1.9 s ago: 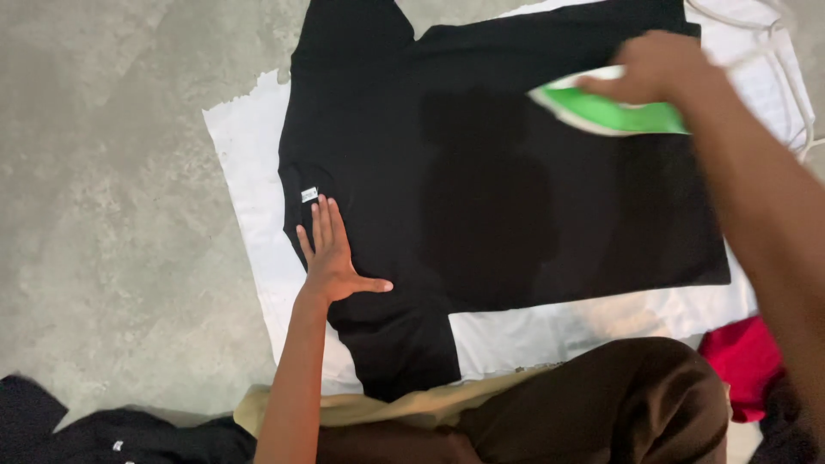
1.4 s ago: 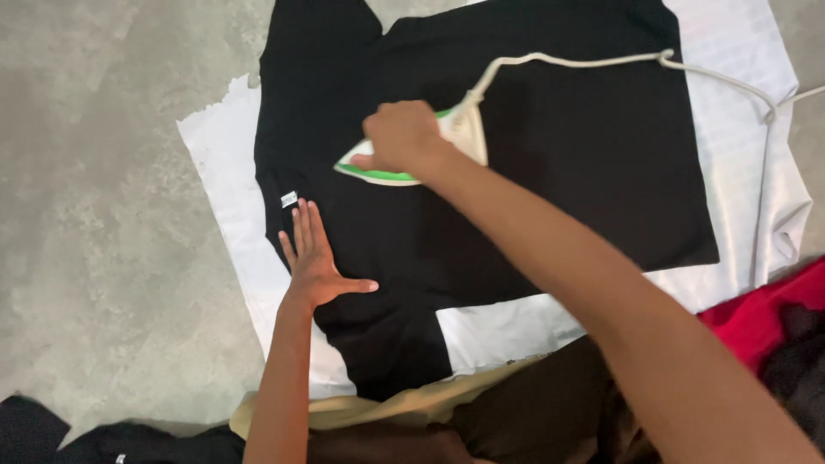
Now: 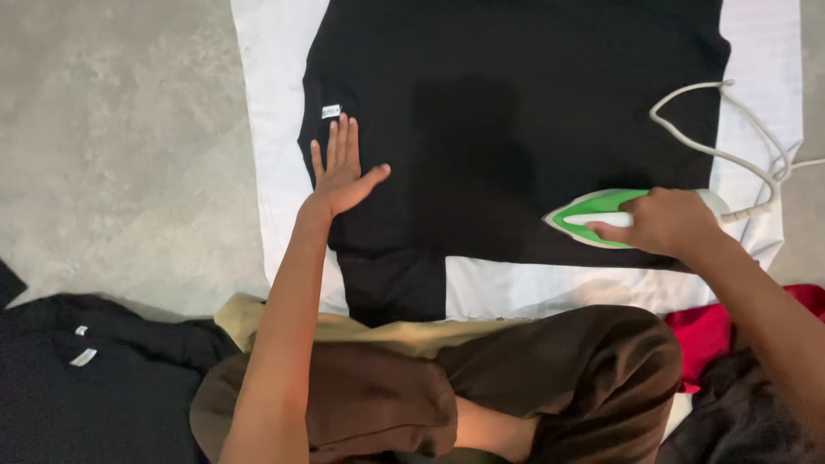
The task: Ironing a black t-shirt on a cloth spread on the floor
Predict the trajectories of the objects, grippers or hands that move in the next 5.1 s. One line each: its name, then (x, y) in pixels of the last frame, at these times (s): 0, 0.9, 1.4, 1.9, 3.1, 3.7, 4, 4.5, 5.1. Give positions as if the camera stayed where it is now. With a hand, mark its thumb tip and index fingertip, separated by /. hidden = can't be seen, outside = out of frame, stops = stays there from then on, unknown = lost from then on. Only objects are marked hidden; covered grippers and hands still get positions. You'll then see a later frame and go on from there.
green and white iron: (629, 219) (525, 218) (580, 219) (511, 217) outside (811, 108) (752, 107) stops
black t-shirt: (503, 122) (503, 122) (503, 122) (503, 122) (503, 122) (503, 122) (503, 122) (512, 119) (520, 125)
left hand: (385, 171)/(350, 122) (368, 147)/(346, 119) (383, 177)/(347, 119) (371, 156)/(348, 122) (387, 197)/(348, 149) (386, 201)/(348, 153) (377, 190)/(356, 158) (348, 174)/(321, 154) (398, 197)/(394, 184)
right hand: (588, 229)/(628, 219) (483, 232)/(524, 225) (535, 230)/(578, 227) (472, 226)/(509, 221) outside outside/(817, 118) (651, 156)/(668, 137) (346, 70)/(312, 57) (454, 42)/(449, 42)

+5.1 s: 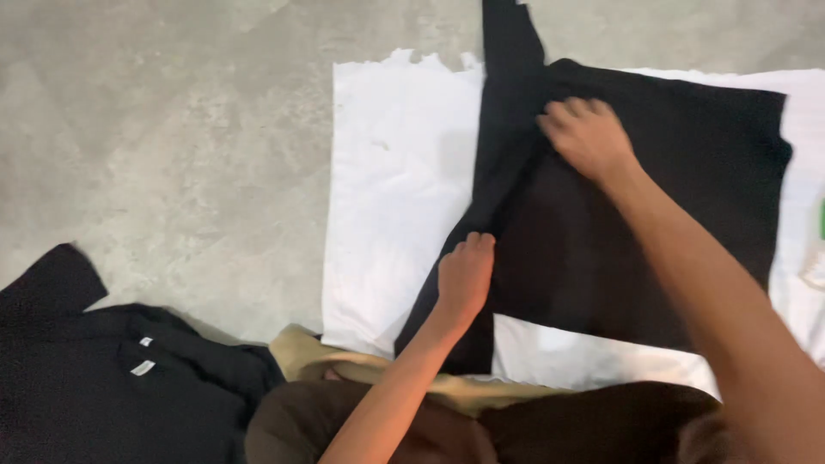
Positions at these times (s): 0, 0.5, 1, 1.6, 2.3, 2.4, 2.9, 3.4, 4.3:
black t-shirt: (619, 213) (621, 269) (445, 298) (239, 446) outside outside (185, 432) (206, 409) (185, 429)
left hand: (488, 259)/(487, 246) (396, 228)/(406, 218) (217, 256)/(208, 231) outside outside outside (60, 352)/(13, 349) outside outside
right hand: (566, 129)/(560, 128) (527, 347)/(538, 341) (443, 410)/(426, 374) outside outside outside (257, 433)/(255, 388) outside outside

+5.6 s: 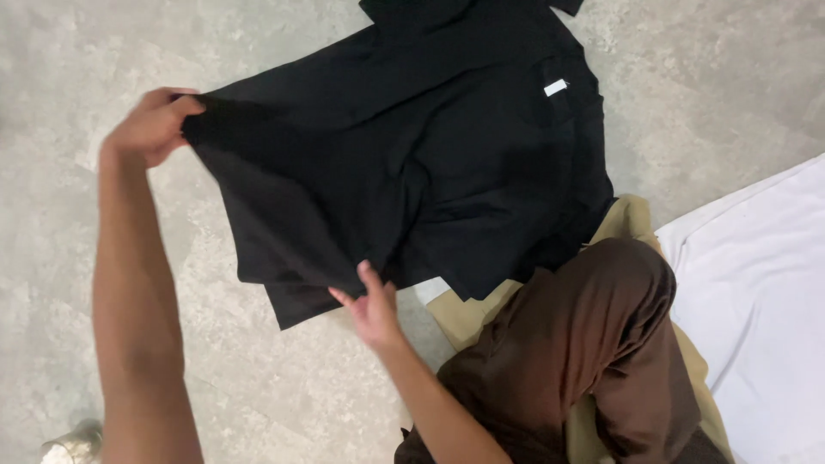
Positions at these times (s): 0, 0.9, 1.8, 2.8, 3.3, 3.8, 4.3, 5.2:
black t-shirt: (406, 161) (400, 162) (398, 170) (391, 167) (395, 156) (392, 145) (596, 258) (596, 258)
left hand: (198, 112)/(212, 110) (299, 224)/(295, 213) (315, 309)/(325, 299) (482, 37)/(488, 28) outside/(491, 0) (499, 22)/outside (704, 183)/(753, 153) outside
right hand: (368, 268)/(370, 277) (307, 312)/(307, 300) (480, 266)/(497, 261) (550, 201)/(564, 202) (557, 185)/(573, 189) (569, 183)/(597, 175) (812, 342)/outside outside

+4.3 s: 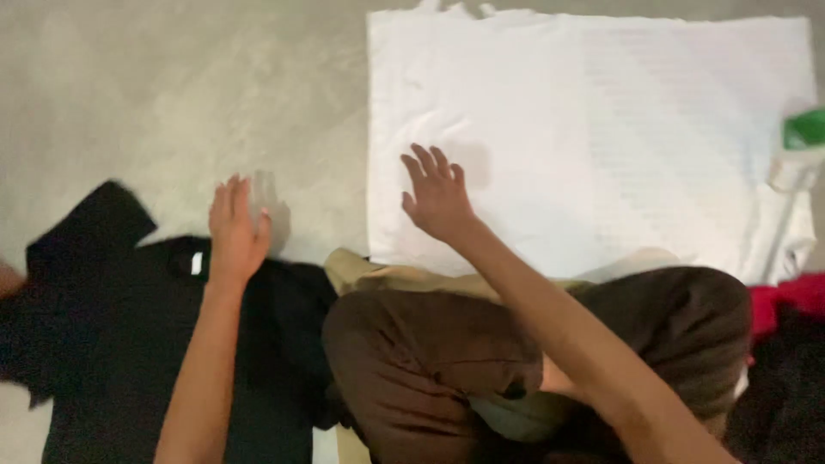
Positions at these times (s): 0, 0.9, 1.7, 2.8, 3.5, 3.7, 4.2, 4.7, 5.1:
black t-shirt: (786, 393) (786, 393) outside outside outside outside outside outside (727, 239)
left hand: (265, 214)/(248, 181) (786, 420)/(807, 400) (818, 435)/(820, 425) (793, 347)/(772, 342) (751, 441)/(733, 417) (762, 420)/(757, 408) (802, 433)/(798, 418) outside/(812, 391) (605, 211)/(600, 207)
right hand: (409, 198)/(405, 158) outside outside (769, 412)/(763, 446) (796, 338)/(791, 342) (744, 331)/(770, 349) (774, 326)/(792, 364) outside (756, 113)/(751, 117)

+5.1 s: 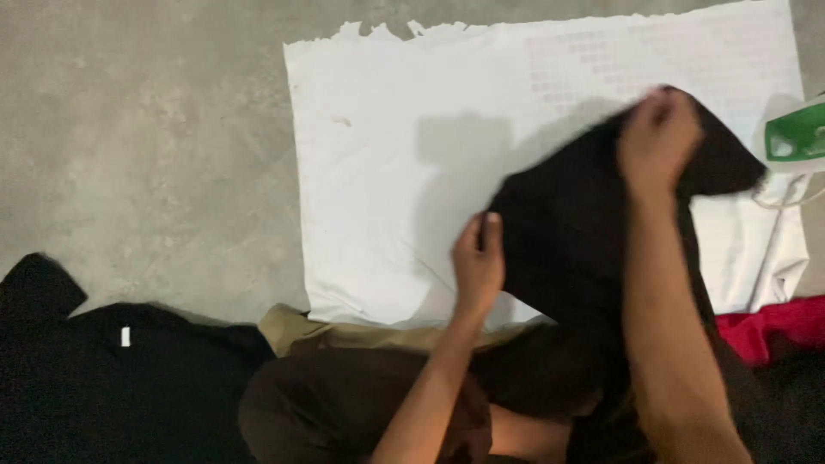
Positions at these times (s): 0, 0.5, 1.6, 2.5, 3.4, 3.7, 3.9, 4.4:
black t-shirt: (606, 245) (456, 184) (435, 191) (477, 198) (495, 220) (494, 218) (490, 221) (487, 212)
left hand: (494, 220)/(497, 214) (374, 249)/(346, 242) (452, 182)/(454, 151) (333, 200)/(312, 176) (276, 206)/(270, 204) (313, 127)/(298, 97) (299, 114)/(286, 87) (331, 64)/(334, 59)
right hand: (655, 97)/(652, 100) (363, 151)/(357, 144) (589, 257)/(603, 236) (628, 248)/(666, 230) (686, 223)/(703, 215) (655, 157)/(676, 134) (645, 146)/(669, 121) (662, 122)/(661, 115)

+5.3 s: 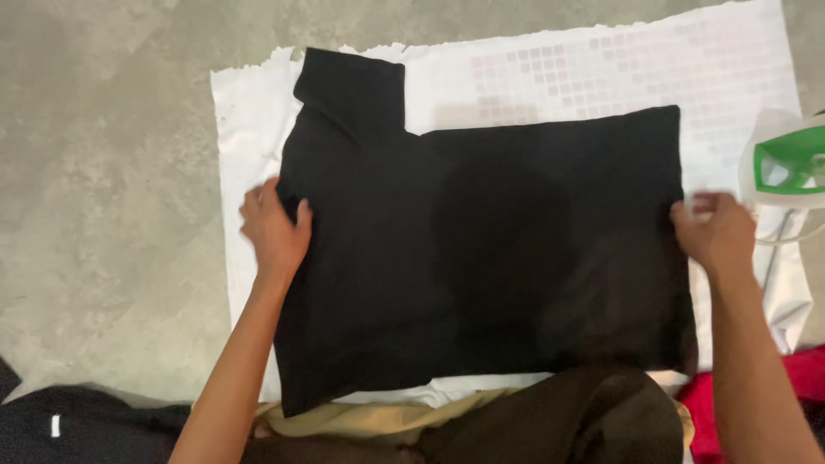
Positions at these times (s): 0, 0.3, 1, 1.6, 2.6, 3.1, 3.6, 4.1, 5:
green and white iron: (788, 164) (788, 164) (788, 164) (788, 164) (788, 164) (788, 164) (788, 164) outside (426, 113)
black t-shirt: (477, 251) (482, 252) (489, 251) (483, 251) (485, 249) (498, 248) stops
left hand: (305, 207)/(278, 179) (300, 268)/(275, 261) (305, 298)/(301, 301) (406, 105)/(382, 86) (349, 114)/(344, 82) (386, 256)/(355, 200) (379, 252)/(354, 203) (381, 254)/(358, 206) (397, 264)/(371, 207)
right hand: (681, 207)/(703, 203) (665, 274)/(683, 284) (690, 275)/(696, 280) (682, 279)/(696, 284) (686, 279)/(691, 288) (636, 225)/(675, 183) (652, 224)/(686, 186) (819, 155)/outside (395, 113)/(427, 88)

